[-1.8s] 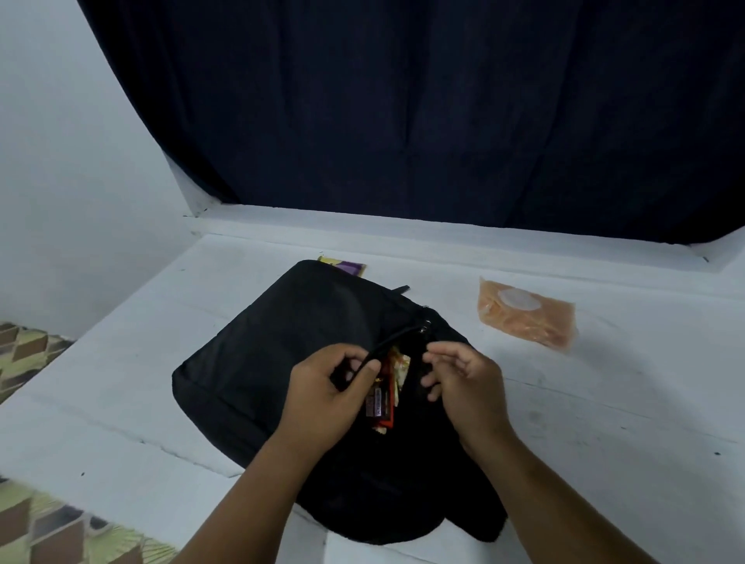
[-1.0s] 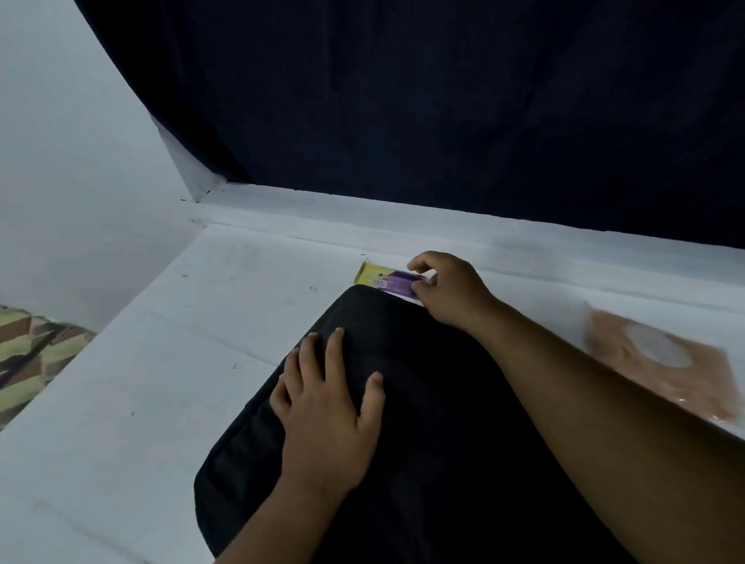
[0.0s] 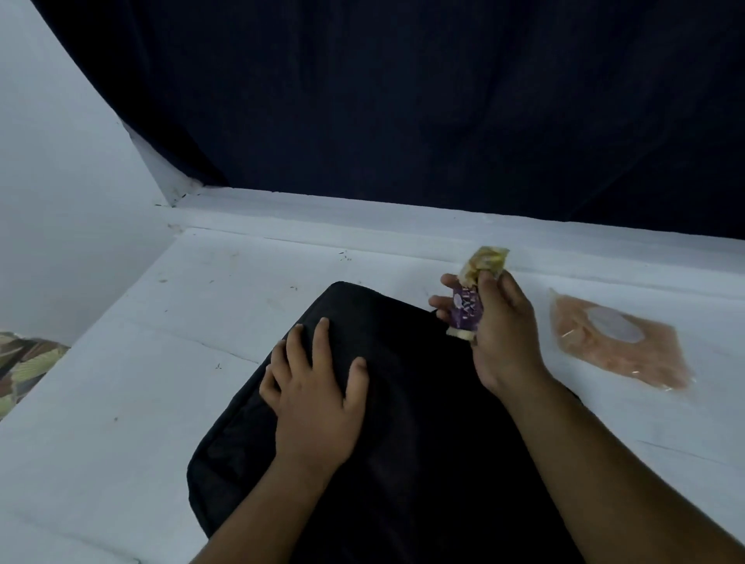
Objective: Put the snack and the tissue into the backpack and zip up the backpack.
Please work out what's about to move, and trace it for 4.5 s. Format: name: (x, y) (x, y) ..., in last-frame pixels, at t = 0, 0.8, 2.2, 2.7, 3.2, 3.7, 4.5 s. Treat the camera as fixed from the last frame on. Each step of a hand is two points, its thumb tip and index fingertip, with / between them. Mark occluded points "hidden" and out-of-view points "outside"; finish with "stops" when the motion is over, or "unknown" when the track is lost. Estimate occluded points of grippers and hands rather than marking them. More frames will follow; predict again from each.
black backpack: (378, 436) (411, 464) (389, 439) (372, 441) (361, 400) (328, 345) (381, 437)
purple and yellow snack packet: (473, 293) (647, 545) hidden hidden hidden hidden hidden
yellow and orange snack packet: hidden hidden hidden hidden (528, 434) (528, 434) (728, 481)
left hand: (356, 360)/(323, 321) (511, 495)/(502, 476) outside outside/(491, 532) (376, 453)/(351, 465) (249, 384)/(216, 373) outside/(497, 559)
right hand: (484, 271)/(463, 272) (640, 526)/(632, 523) (620, 554)/(650, 512) (585, 508)/(579, 482) (598, 427)/(586, 399) (494, 461)/(495, 402) (720, 477)/(698, 458)

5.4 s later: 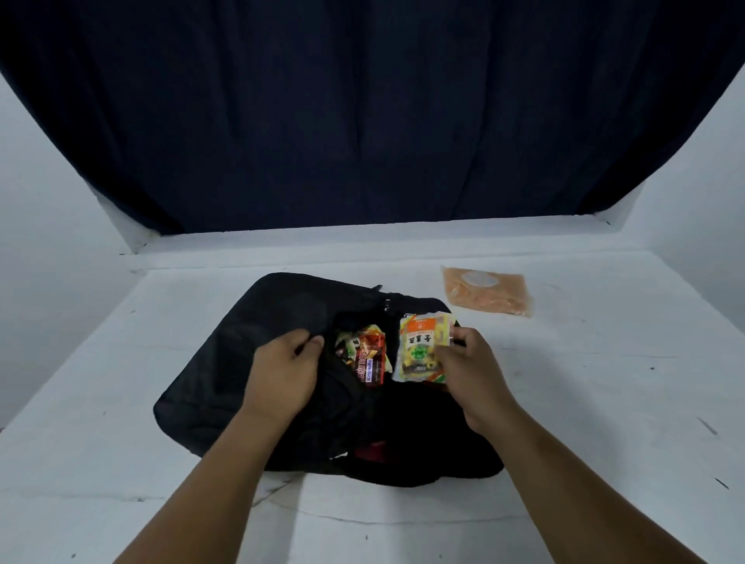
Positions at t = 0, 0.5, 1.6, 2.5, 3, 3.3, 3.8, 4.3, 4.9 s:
black backpack: (320, 378) (325, 385) (329, 385) (337, 378) (337, 378) (337, 378) (337, 378) (328, 386) (324, 384)
yellow and orange snack packet: (423, 347) (393, 358) (355, 357) (378, 378) (389, 389) stops
orange tissue pack: (487, 291) (487, 291) (487, 291) (487, 291) (484, 287) (471, 294) (505, 305) (447, 378) (396, 361)
left hand: (316, 337)/(299, 364) (310, 327)/(304, 351) (330, 343)/(328, 363) (476, 366)/(458, 339) (470, 367)/(454, 343) (472, 368)/(455, 342) (453, 346)/(433, 314) (350, 351)/(347, 359) (357, 334)/(358, 344)
right hand: (437, 347)/(439, 333) (405, 350)/(392, 337) (369, 364)/(363, 353) (510, 332)/(509, 305) (473, 313)/(480, 279) (491, 304)/(487, 288) (548, 277)/(517, 291) (445, 347)/(445, 350) (388, 337)/(394, 347)

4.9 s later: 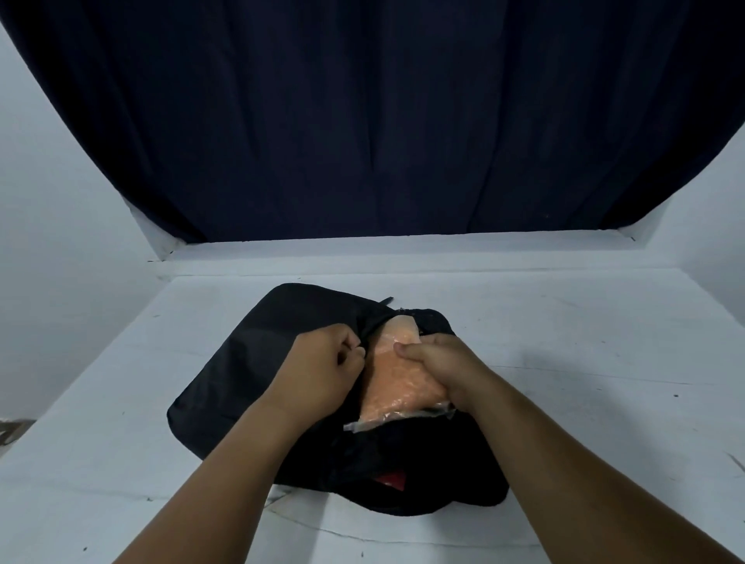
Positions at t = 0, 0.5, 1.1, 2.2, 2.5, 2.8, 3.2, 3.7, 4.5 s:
black backpack: (326, 395) (329, 391) (333, 394) (329, 396) (328, 398) (327, 396) (325, 401) (333, 405) (351, 400)
orange tissue pack: (399, 376) (400, 366) (392, 350) hidden hidden hidden hidden hidden hidden
left hand: (359, 347)/(358, 358) (352, 383)/(331, 393) (367, 371)/(342, 380) (382, 391)/(376, 371) (385, 372)/(372, 367) (378, 361)/(379, 343) (386, 386)/(382, 358) (391, 389)/(384, 355) (397, 302)/(406, 305)
right hand: (391, 352)/(398, 361) (394, 338)/(412, 331) (387, 338)/(399, 338) (406, 373)/(399, 362) (392, 407)/(387, 391) (389, 392)/(378, 380) (411, 377)/(404, 369) (415, 337)/(416, 341) (424, 296)/(415, 301)

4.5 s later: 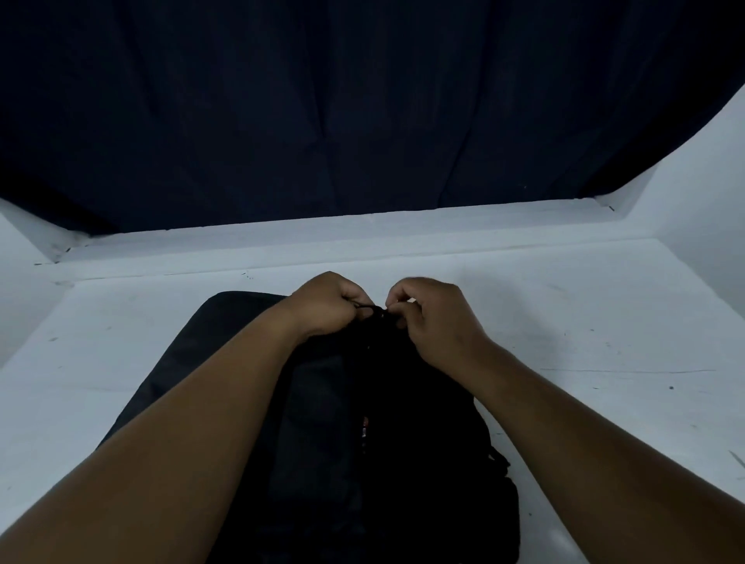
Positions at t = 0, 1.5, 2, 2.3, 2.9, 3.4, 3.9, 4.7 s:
black backpack: (320, 442) (309, 451) (317, 427) (321, 423) (304, 431) (280, 446) (283, 440) (296, 482)
left hand: (368, 312)/(380, 317) (353, 324)/(359, 327) (361, 304)/(351, 308) (361, 309)/(357, 319) (356, 301)/(357, 315) (460, 394)/(495, 387) (464, 391)/(478, 404) (462, 551)/outside
right hand: (402, 306)/(393, 316) (415, 357)/(402, 350) (388, 312)/(371, 310) (384, 320)/(379, 324) (463, 369)/(457, 376) (507, 485)/(493, 475) (511, 537)/(496, 535) (520, 485)/(496, 530)

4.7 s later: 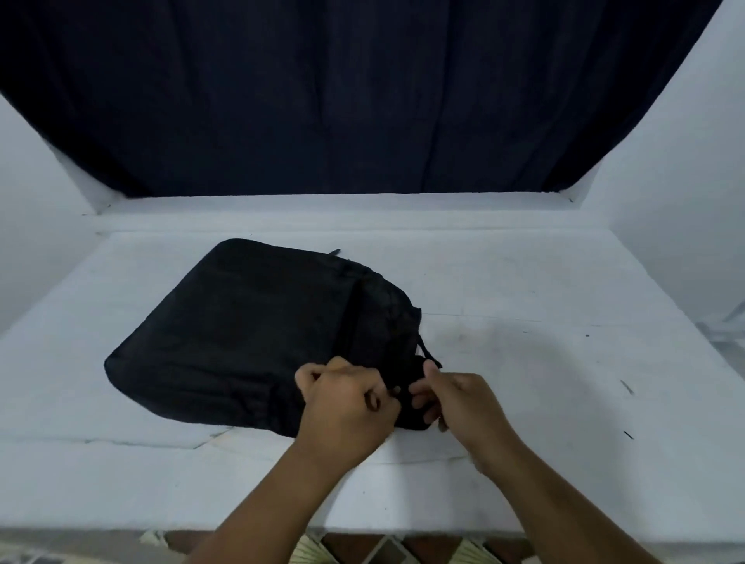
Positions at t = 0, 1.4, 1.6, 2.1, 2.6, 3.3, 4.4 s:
black backpack: (268, 337) (291, 330) (261, 325) (243, 336) (242, 335) (335, 112) (378, 161)
left hand: (381, 399)/(370, 413) (207, 333)/(176, 320) (227, 370)/(180, 395) (181, 274)/(197, 296) (203, 298)/(210, 313) (270, 206)/(269, 174) (322, 199)/(324, 206)
right hand: (427, 358)/(408, 390) (324, 364)/(341, 386) (359, 324)/(358, 342) (290, 310)/(326, 345) (284, 319)/(313, 331) (377, 187)/(417, 118) (410, 217)/(440, 189)

